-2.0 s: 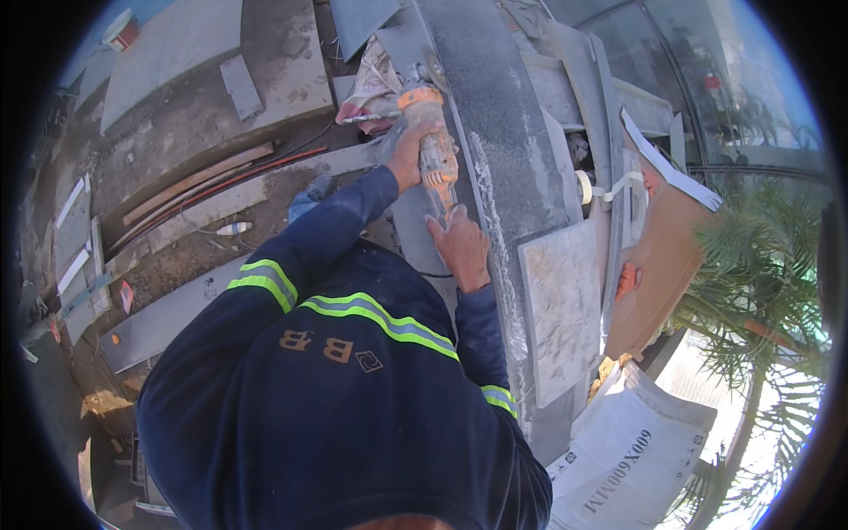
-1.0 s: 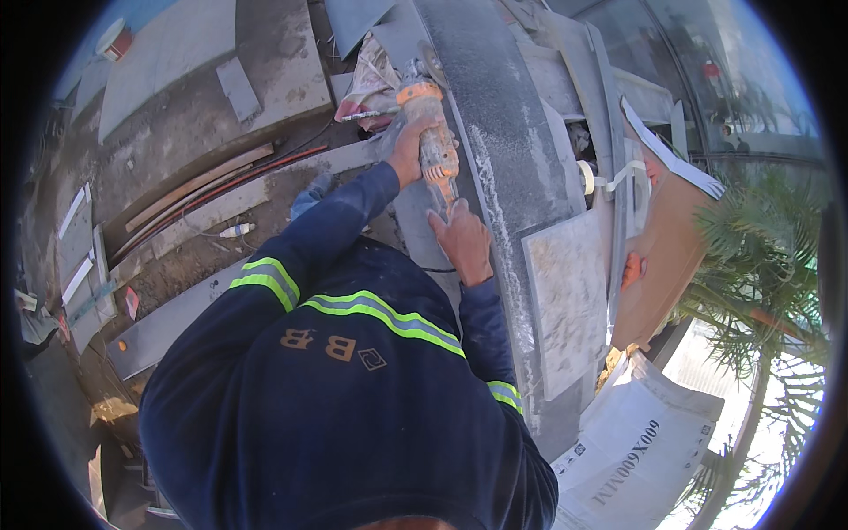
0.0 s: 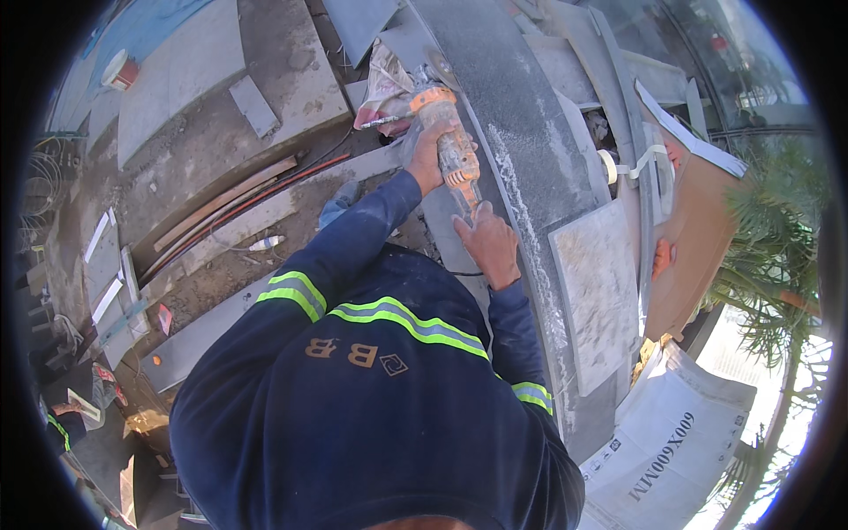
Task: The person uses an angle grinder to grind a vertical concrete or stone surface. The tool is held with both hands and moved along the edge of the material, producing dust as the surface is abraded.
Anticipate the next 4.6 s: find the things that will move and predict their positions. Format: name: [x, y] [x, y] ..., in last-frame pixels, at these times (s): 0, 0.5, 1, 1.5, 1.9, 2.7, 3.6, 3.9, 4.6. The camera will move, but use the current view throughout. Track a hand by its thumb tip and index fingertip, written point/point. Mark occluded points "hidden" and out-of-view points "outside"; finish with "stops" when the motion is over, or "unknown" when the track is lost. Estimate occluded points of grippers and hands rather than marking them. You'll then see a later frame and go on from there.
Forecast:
right hand: [456, 219]/[482, 219] [457, 231]/[481, 227] [454, 225]/[480, 223] [457, 227]/[482, 224] [457, 235]/[483, 232] [459, 219]/[484, 216] [461, 230]/[486, 226] [459, 229]/[484, 226] [460, 237]/[484, 235]

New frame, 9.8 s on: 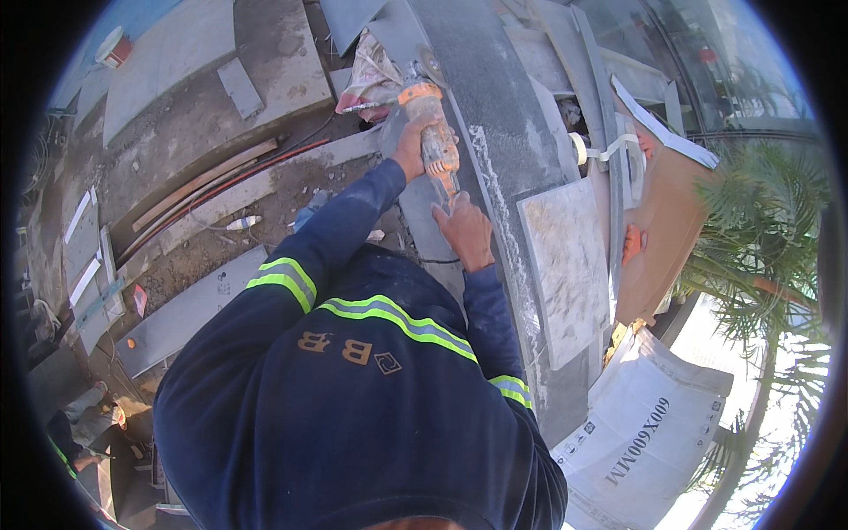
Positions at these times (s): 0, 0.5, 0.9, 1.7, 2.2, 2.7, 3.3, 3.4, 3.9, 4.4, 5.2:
left hand: [436, 118]/[442, 122] [436, 127]/[442, 130] [437, 117]/[444, 121] [435, 127]/[443, 131] [438, 119]/[444, 121] [437, 130]/[445, 132] [440, 121]/[446, 125] [438, 121]/[446, 125] [436, 133]/[444, 136] [438, 125]/[445, 128] [437, 135]/[445, 137]
right hand: [435, 208]/[459, 208] [436, 222]/[459, 219] [436, 209]/[459, 207] [435, 221]/[460, 221] [438, 210]/[461, 209] [437, 224]/[461, 223] [438, 213]/[461, 211] [438, 213]/[461, 211] [437, 228]/[459, 225] [438, 217]/[461, 215] [438, 229]/[461, 227]

